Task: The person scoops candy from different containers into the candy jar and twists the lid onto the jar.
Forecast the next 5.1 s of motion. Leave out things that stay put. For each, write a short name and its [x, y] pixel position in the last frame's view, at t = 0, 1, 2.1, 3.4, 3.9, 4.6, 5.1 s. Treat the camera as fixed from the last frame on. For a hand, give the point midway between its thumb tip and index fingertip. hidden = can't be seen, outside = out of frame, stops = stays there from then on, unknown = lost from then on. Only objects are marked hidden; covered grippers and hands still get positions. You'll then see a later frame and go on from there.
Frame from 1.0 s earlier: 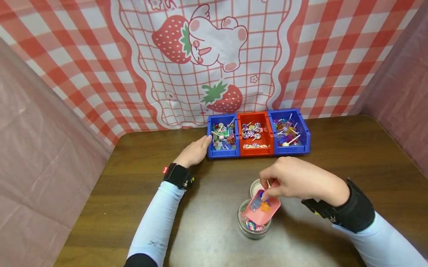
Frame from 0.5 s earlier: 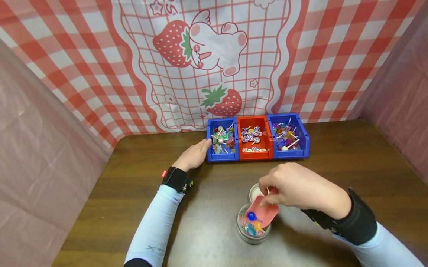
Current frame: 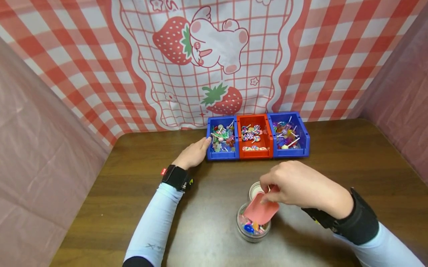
pink plastic scoop: [261, 209] [260, 200] [236, 132] hidden [221, 139] stops
right hand: [268, 196] [268, 188] [250, 126] [229, 133] [233, 136] stops

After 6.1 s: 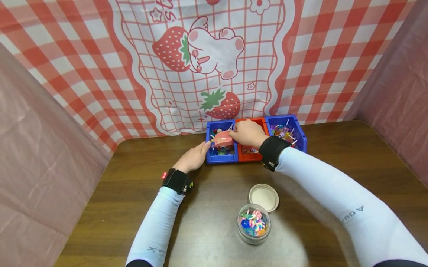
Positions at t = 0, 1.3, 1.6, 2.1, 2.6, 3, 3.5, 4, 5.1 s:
pink plastic scoop: [223, 139] [222, 141] [223, 140] [228, 135] [232, 135] [238, 150] [259, 182] [268, 201] [266, 212]
scoopful of purple and orange lollipops: hidden hidden hidden [221, 137] [225, 139] [235, 153] [255, 185] [264, 203] hidden
right hand: [238, 134] [236, 135] [239, 132] [243, 129] [248, 130] [255, 142] [273, 169] [282, 188] [281, 198]

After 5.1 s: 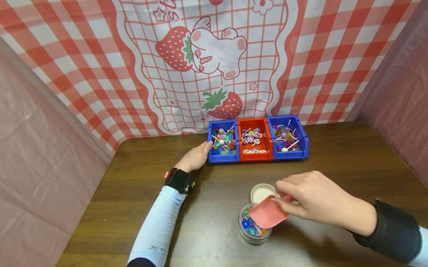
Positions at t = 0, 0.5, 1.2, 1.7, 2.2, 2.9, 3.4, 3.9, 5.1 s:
pink plastic scoop: [268, 212] [261, 202] [269, 171] [280, 141] [289, 138] [290, 142] stops
right hand: [284, 198] [276, 198] [286, 167] [298, 148] [305, 150] [301, 153] [299, 155] [300, 157] [265, 197]

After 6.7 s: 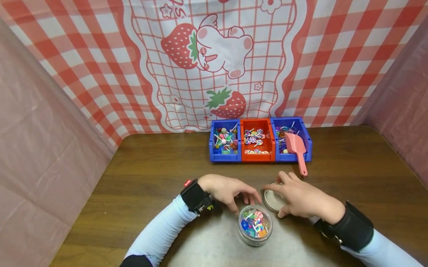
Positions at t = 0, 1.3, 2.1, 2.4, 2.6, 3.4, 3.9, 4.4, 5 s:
clear candy jar: [255, 225] [254, 216] stops
round cream jar lid: [275, 198] [275, 195] [272, 179] [272, 181] [268, 189] [258, 208] stops
right hand: [273, 201] [272, 194] [272, 177] [272, 184] [273, 196] [269, 219] [269, 221] [267, 219] [263, 220]

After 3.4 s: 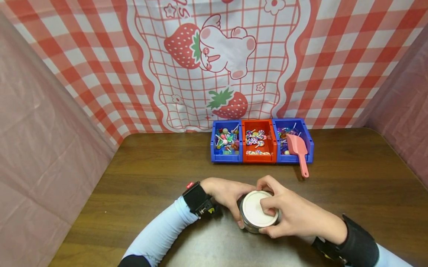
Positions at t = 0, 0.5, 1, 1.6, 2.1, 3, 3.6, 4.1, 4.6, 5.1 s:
right hand: [271, 220] [270, 222] [268, 220] [264, 221] [264, 222] [263, 220] [261, 219] [257, 221] [254, 217] [256, 212]

